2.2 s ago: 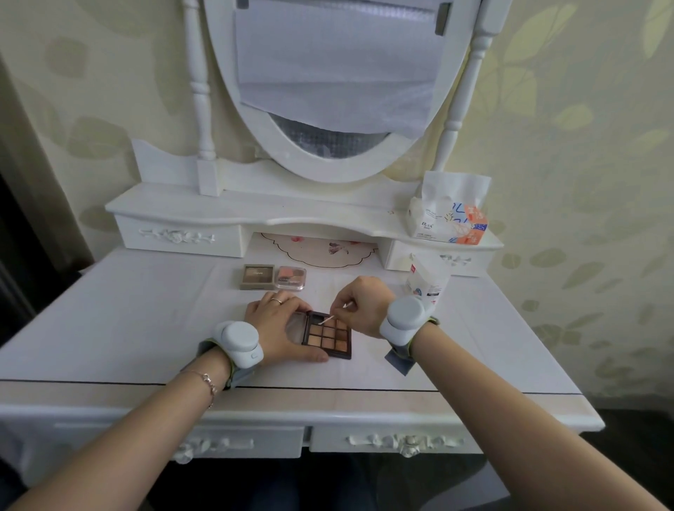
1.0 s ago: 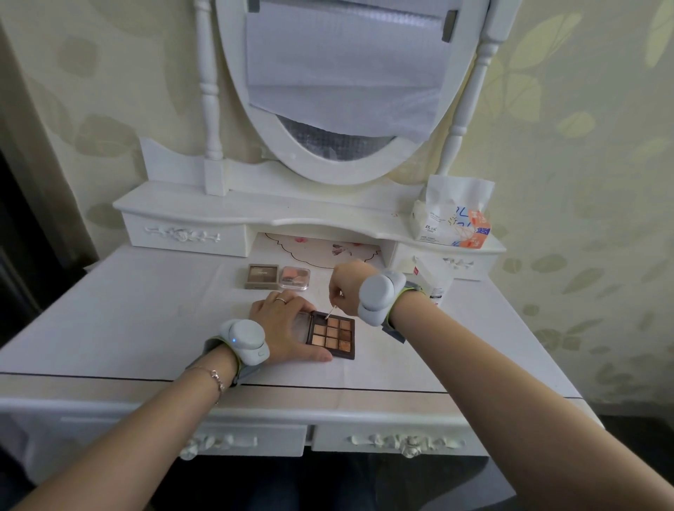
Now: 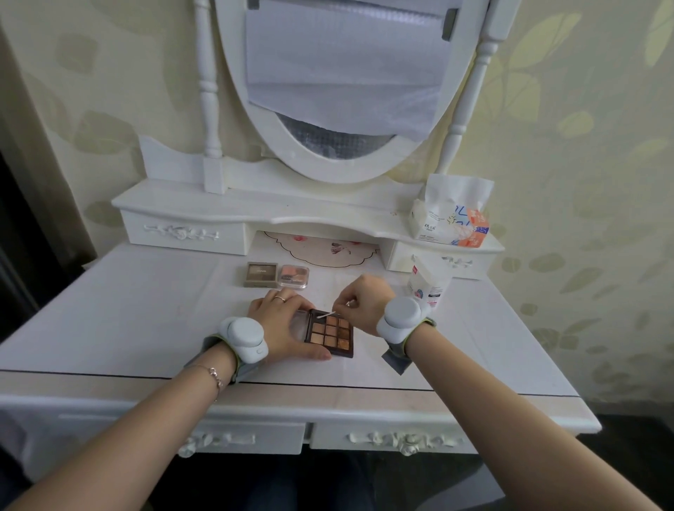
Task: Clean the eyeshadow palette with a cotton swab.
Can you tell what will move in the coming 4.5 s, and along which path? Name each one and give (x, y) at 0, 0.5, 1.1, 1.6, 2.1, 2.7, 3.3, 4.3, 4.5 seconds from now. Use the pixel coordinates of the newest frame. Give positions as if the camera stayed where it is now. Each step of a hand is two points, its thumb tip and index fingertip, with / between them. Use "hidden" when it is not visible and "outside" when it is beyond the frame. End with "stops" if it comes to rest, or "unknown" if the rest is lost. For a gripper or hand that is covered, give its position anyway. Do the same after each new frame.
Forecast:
white cotton swab: (333, 312) (337, 315) (342, 311) (332, 313) (329, 318) (324, 303) (320, 307) (319, 320) (318, 319)
left hand: (332, 359)/(318, 307) (331, 353)/(318, 306) (334, 351)/(316, 303) (327, 350)/(318, 302) stops
right hand: (342, 302)/(338, 309) (344, 304)/(339, 311) (343, 308)/(338, 312) (335, 309)/(328, 313) (333, 311)/(330, 318) (332, 294)/(325, 301) (327, 292)/(325, 301) (320, 304)/(329, 310) (318, 302)/(326, 307)

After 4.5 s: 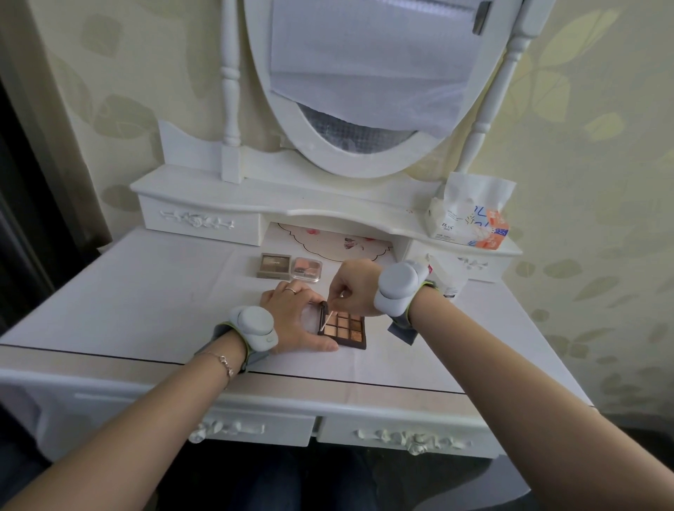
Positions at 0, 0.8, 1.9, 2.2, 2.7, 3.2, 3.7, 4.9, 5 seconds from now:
white cotton swab: (332, 313) (331, 314) (337, 302) (334, 308) (372, 305) (360, 307) (360, 311) (358, 327) (358, 324)
right hand: (332, 296)/(340, 302) (331, 299)/(339, 307) (340, 290)/(337, 299) (335, 293)/(335, 303) (366, 299)/(360, 306) (362, 300)/(355, 306) (363, 305)/(356, 311) (362, 318)/(356, 326) (361, 315)/(356, 324)

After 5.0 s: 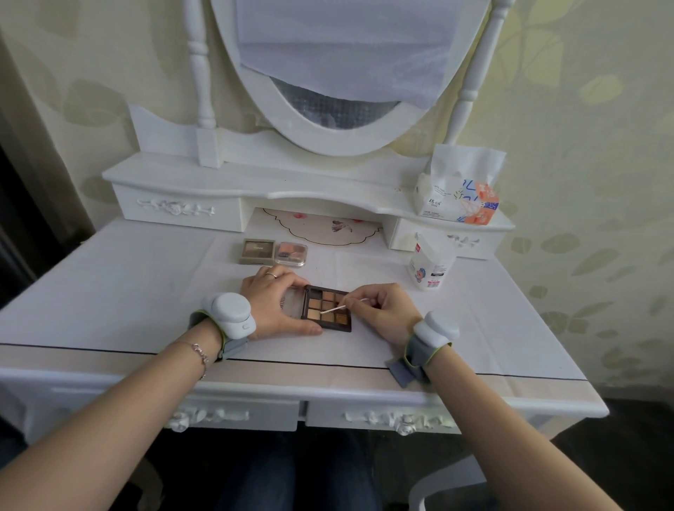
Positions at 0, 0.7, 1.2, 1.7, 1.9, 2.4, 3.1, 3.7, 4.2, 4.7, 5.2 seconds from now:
white cotton swab: (342, 307) (347, 299) (364, 287) (356, 293) (356, 291) (355, 300) (357, 305) (357, 306) (356, 312) (356, 311) (373, 289)
right hand: (345, 297)/(340, 307) (352, 292)/(348, 303) (362, 281)/(357, 290) (359, 285)/(353, 294) (362, 284)/(354, 292) (360, 291)/(353, 301) (361, 296)/(354, 307) (362, 297)/(355, 308) (361, 302)/(353, 311) (359, 301)/(352, 311) (380, 286)/(373, 294)

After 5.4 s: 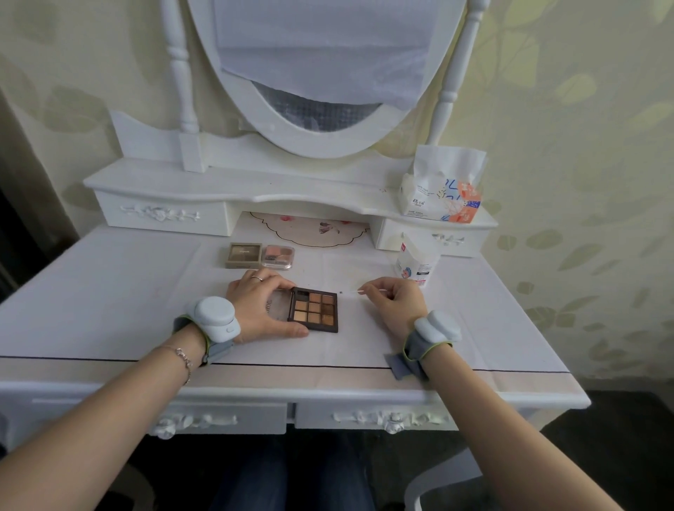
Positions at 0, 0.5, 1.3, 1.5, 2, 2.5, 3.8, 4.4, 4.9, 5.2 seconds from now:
white cotton swab: (360, 291) (357, 297) (356, 303) (358, 300) (359, 301) (360, 306) (358, 307) (357, 309) (356, 317) (356, 319)
right hand: (366, 286)/(358, 294) (363, 289)/(355, 298) (360, 297)/(354, 308) (363, 293)/(356, 303) (362, 294)/(355, 304) (361, 298)/(353, 309) (357, 295)/(353, 309) (357, 297)/(351, 309) (357, 304)/(350, 317) (355, 306)/(351, 320)

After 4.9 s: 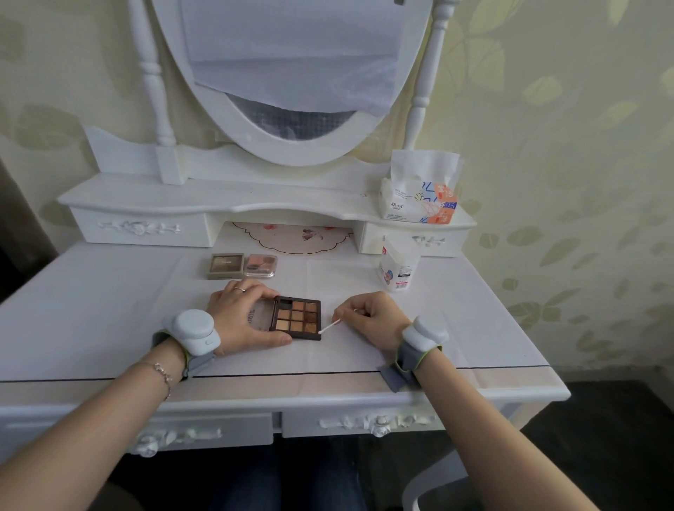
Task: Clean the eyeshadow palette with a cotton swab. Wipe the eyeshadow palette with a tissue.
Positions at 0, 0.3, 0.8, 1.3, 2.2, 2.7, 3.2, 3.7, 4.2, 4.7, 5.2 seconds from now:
dark nine-pan eyeshadow palette: (296, 317) (295, 318) (297, 318) (298, 319) (311, 330) (304, 330) (306, 328) (299, 328) stops
white cotton swab: (338, 321) (338, 324) (340, 322) (349, 297) (388, 298) (387, 303) (388, 305) stops
white tissue sheet: (425, 166) (425, 166) (425, 166) (425, 166) (425, 166) (425, 166) (425, 166) (425, 166) (425, 166) (402, 166) (421, 147)
left hand: (290, 336)/(282, 292) (290, 337)/(282, 293) (291, 342)/(281, 293) (289, 339)/(289, 291) (277, 325)/(317, 295) (270, 298)/(325, 284) (290, 359)/(294, 297) (284, 348)/(293, 297) (352, 245)/(342, 207) (404, 200)/(400, 163) (416, 208)/(393, 168)
right hand: (340, 309)/(333, 322) (337, 311)/(334, 325) (340, 311)/(334, 324) (359, 290)/(346, 298) (406, 302)/(401, 299) (391, 300)/(399, 290) (331, 315)/(332, 326) (326, 311)/(335, 322) (379, 219)/(378, 231) (411, 162)/(408, 139) (437, 117)/(437, 127)

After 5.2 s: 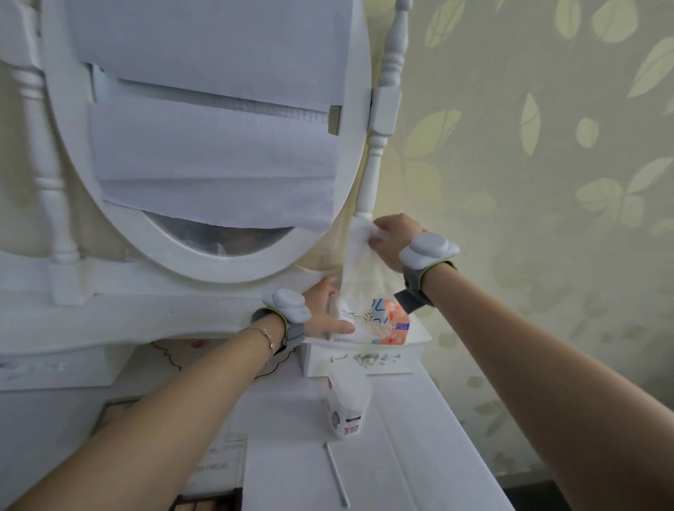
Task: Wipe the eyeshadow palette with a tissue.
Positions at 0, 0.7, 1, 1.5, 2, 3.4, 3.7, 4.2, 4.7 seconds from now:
white tissue sheet: (365, 263) (343, 240) (304, 305) (228, 373) (193, 389) (212, 376) (202, 394) (210, 393) (199, 387)
left hand: (363, 333)/(338, 281) (335, 273)/(326, 254) (292, 303)/(295, 281) (227, 347)/(219, 350) (170, 319)/(179, 347) (180, 377)/(184, 356) (159, 375)/(167, 379) (180, 359)/(204, 354) (190, 367)/(186, 335)
right hand: (379, 235)/(380, 245) (353, 208)/(341, 199) (314, 258)/(310, 252) (239, 361)/(246, 351) (180, 395)/(186, 393) (238, 368)/(230, 359) (263, 350)/(233, 342) (226, 379)/(229, 377) (218, 378)/(217, 380)

